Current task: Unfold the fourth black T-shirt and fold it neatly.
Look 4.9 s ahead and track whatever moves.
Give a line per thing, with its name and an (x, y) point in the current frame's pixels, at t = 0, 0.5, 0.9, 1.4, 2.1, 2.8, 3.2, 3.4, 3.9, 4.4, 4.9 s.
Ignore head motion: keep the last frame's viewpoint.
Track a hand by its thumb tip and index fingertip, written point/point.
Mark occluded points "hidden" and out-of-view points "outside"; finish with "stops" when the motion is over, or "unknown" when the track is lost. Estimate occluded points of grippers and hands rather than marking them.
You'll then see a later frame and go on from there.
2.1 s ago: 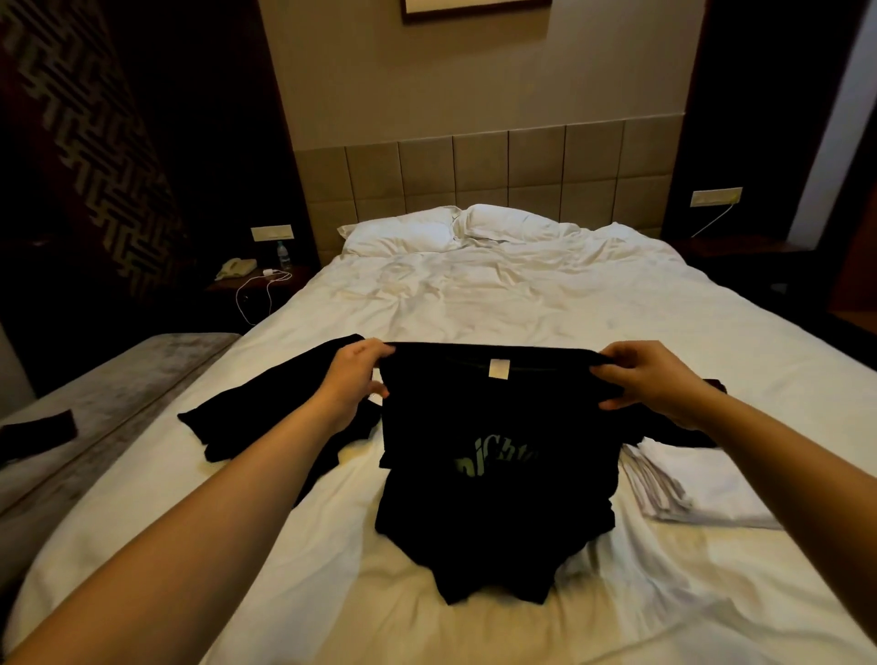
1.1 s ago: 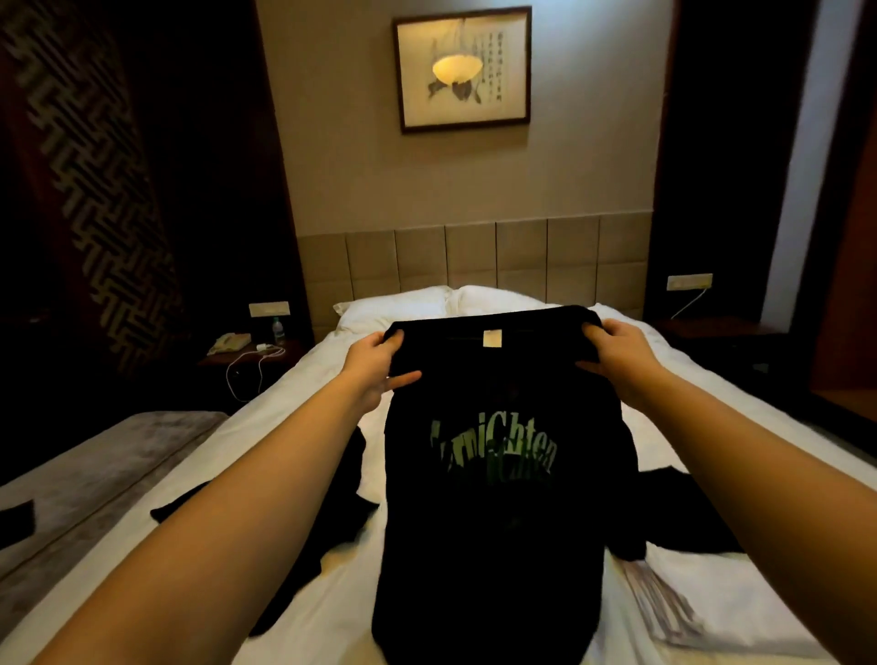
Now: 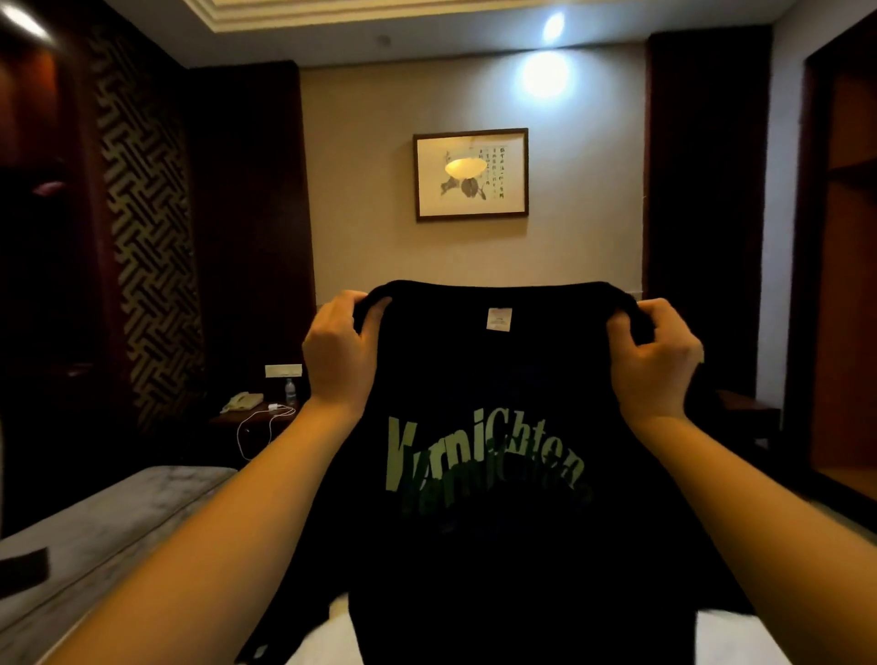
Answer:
black T-shirt with green lettering: (500, 548) (479, 659) outside outside outside outside outside outside outside outside outside
left hand: (382, 298)/(367, 304) (389, 436)/(380, 444) (403, 516)/(394, 524) (413, 549)/(403, 563) (425, 556)/(410, 562) (419, 642)/(415, 622) outside outside outside outside outside
right hand: (623, 305)/(625, 320) (574, 457)/(580, 468) (558, 535)/(564, 548) (535, 554)/(544, 572) (531, 564)/(543, 572) (499, 638)/(507, 621) outside outside outside outside outside

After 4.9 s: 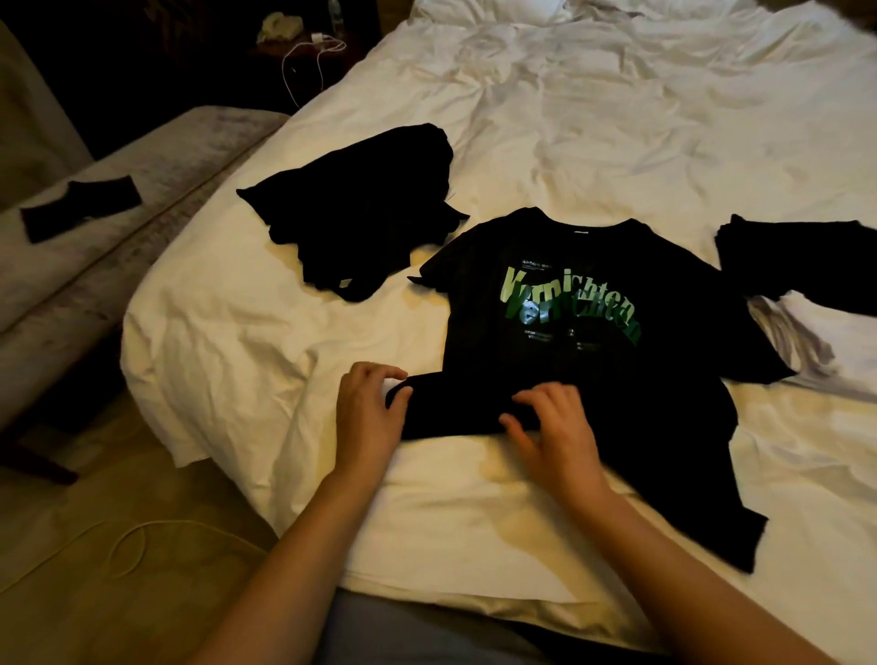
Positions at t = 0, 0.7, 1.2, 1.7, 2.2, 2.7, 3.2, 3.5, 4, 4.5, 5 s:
black T-shirt with green lettering: (575, 359) (577, 367) (569, 381) (572, 381) (582, 384) (579, 392) (596, 400) (606, 404) (614, 412) (615, 413) (604, 402)
left hand: (409, 384)/(404, 379) (432, 459)/(435, 447) (432, 534)/(414, 501) (596, 567)/(585, 495) (587, 516)/(584, 510) (665, 555)/(678, 510) (692, 544)/(695, 535) (731, 585)/(715, 539) (753, 597)/(739, 575) (788, 632)/(754, 606) (748, 453)/(742, 425)
right hand: (508, 417)/(521, 397) (538, 457)/(543, 443) (482, 534)/(485, 529) (626, 524)/(643, 488) (742, 529)/(731, 513) (745, 544)/(753, 537) (815, 536)/(818, 541) (830, 526)/(865, 582) (822, 556)/(842, 593) (807, 537)/(845, 549) (794, 427)/(806, 422)

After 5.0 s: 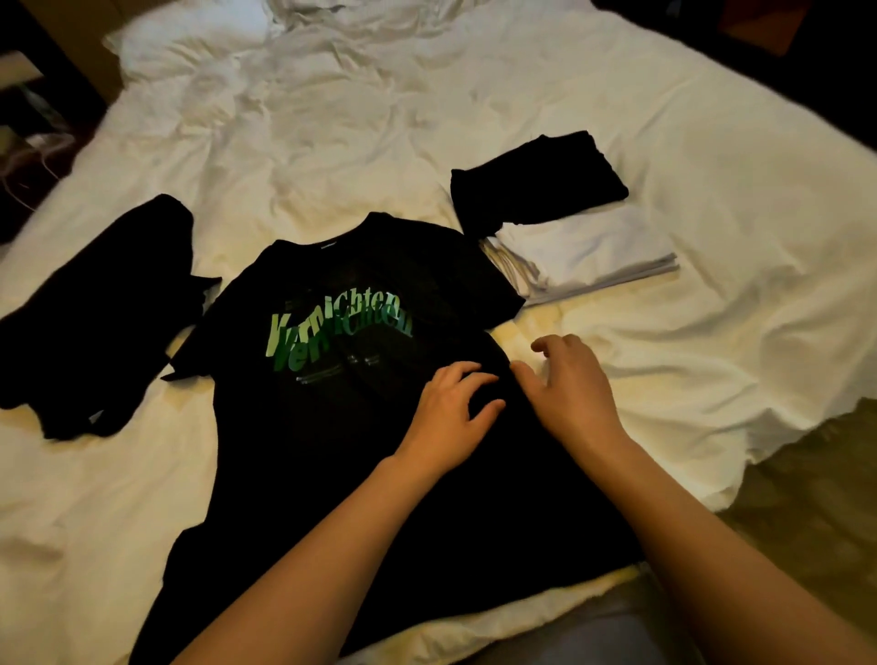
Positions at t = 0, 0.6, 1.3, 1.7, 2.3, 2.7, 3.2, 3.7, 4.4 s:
black T-shirt with green lettering: (367, 418) (367, 399) (376, 375) (401, 357) (397, 368) (398, 359) (392, 374) stops
left hand: (500, 398)/(495, 372) (481, 314)/(479, 293) (488, 197)/(491, 199) (558, 167)/(557, 173) (467, 219)/(462, 201) (469, 178)/(468, 186) (508, 278)/(497, 267) (527, 232)/(526, 246) (463, 150)/(472, 166)
right hand: (517, 358)/(534, 344) (505, 299)/(503, 305) (504, 262)/(500, 267) (536, 238)/(533, 246) (539, 214)/(562, 203) (567, 205)/(564, 215) (523, 243)/(552, 245) (546, 228)/(553, 247) (479, 231)/(482, 224)

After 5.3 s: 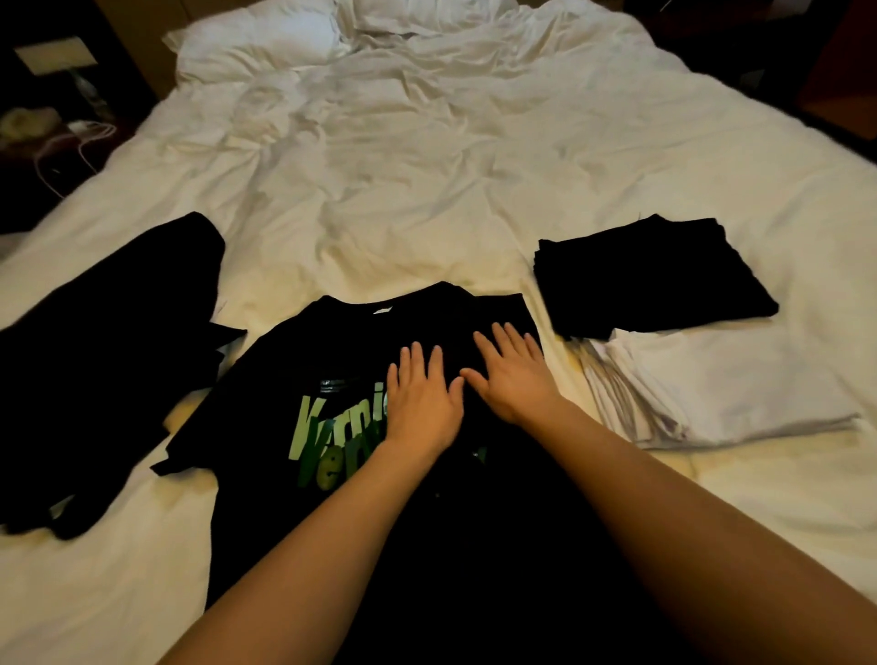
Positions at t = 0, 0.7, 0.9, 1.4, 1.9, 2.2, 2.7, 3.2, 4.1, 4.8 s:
black T-shirt with green lettering: (418, 514) (412, 507) (412, 507) (412, 507) (409, 502) (403, 510) (394, 510) (389, 511) (376, 515) (397, 510)
left hand: (456, 373)/(432, 342) (399, 394)/(395, 370) (335, 419)/(333, 395) (200, 474)/(197, 470) (178, 456)/(179, 460) (158, 445)/(171, 451) (163, 442)/(171, 435) (171, 438)/(175, 434) (125, 451)/(131, 432) (229, 472)/(224, 455)
right hand: (465, 364)/(478, 327) (438, 386)/(456, 350) (393, 406)/(411, 364) (265, 447)/(283, 405) (197, 412)/(183, 378) (166, 399)/(172, 400) (127, 387)/(120, 393) (122, 355)/(123, 364) (85, 438)/(110, 436) (272, 356)/(270, 359)

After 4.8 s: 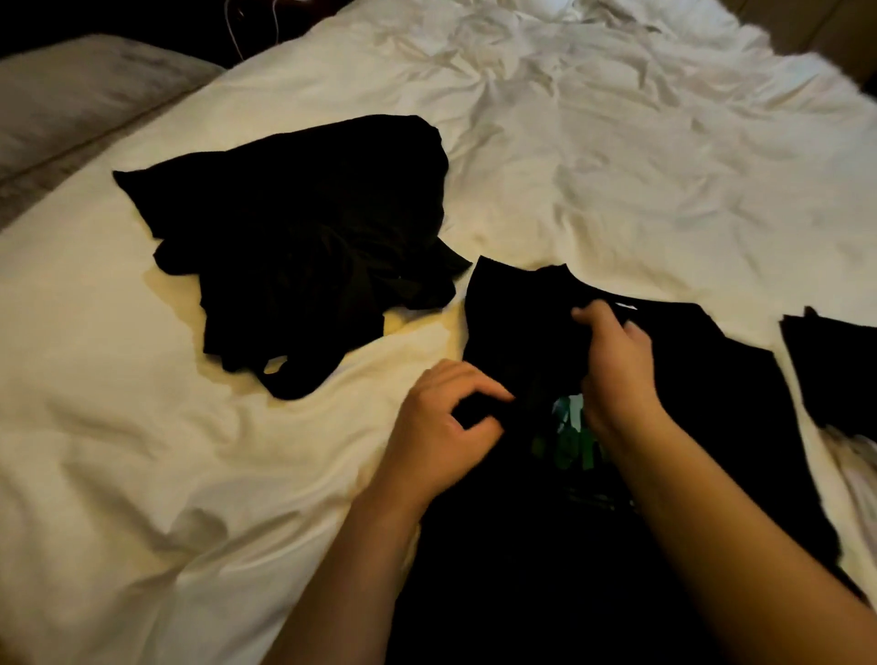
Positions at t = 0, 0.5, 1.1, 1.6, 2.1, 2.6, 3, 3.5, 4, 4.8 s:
black T-shirt with green lettering: (603, 521) (597, 520) (602, 521) (610, 523) (598, 524) (607, 563) (607, 563) (607, 563) (625, 595) (685, 641)
left hand: (494, 412)/(506, 395) (470, 374)/(459, 377) (453, 371)/(447, 377) (465, 371)/(448, 348) (531, 426)/(501, 365) (550, 547)/(498, 437) (501, 646)/(483, 554) outside outside outside
right hand: (573, 312)/(574, 316) (528, 299)/(535, 302) (506, 287)/(529, 302) (536, 311)/(552, 327) (588, 339)/(592, 328) (619, 539)/(624, 499) outside/(624, 660) outside outside outside

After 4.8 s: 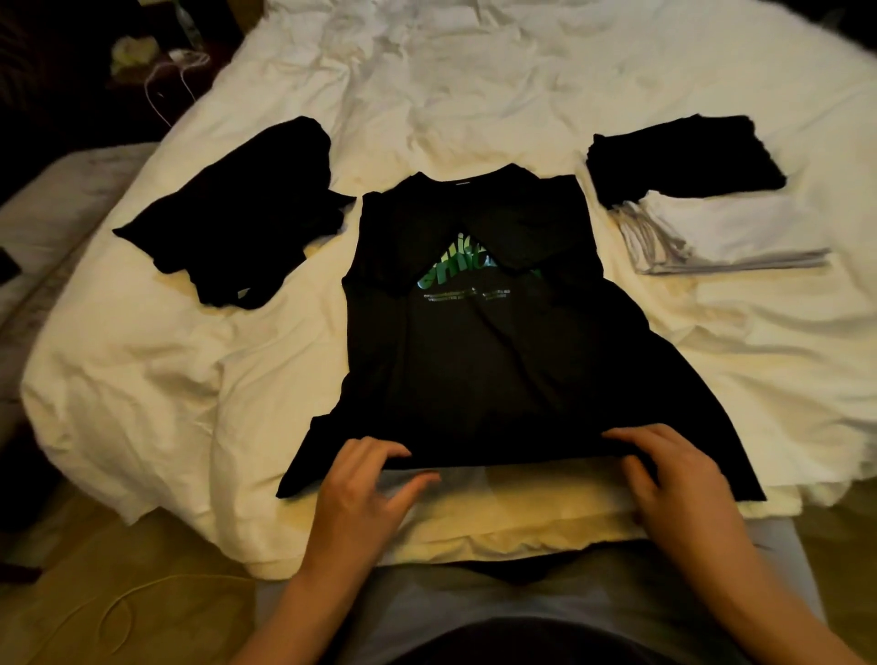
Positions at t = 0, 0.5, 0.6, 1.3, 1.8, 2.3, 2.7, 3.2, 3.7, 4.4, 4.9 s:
black T-shirt with green lettering: (488, 332) (484, 316) (482, 310) (475, 272) (477, 255) (479, 250) (484, 229) (484, 229) (487, 234) (499, 236) (507, 240)
left hand: (424, 469)/(408, 455) (399, 376)/(394, 377) (399, 357)/(387, 364) (420, 240)/(402, 250) (416, 186)/(405, 193) (423, 185)/(411, 190) (478, 200)/(467, 192) (581, 193)/(580, 184) (581, 184)/(571, 174) (578, 174)/(566, 180) (580, 164)/(571, 170)
right hand: (624, 464)/(602, 438) (587, 368)/(581, 359) (574, 350)/(572, 343) (533, 218)/(543, 223) (521, 173)/(533, 180) (528, 172)/(537, 168) (541, 198)/(547, 184) (600, 264)/(616, 246) (605, 265)/(617, 271) (618, 253)/(633, 250) (639, 252)/(637, 256)

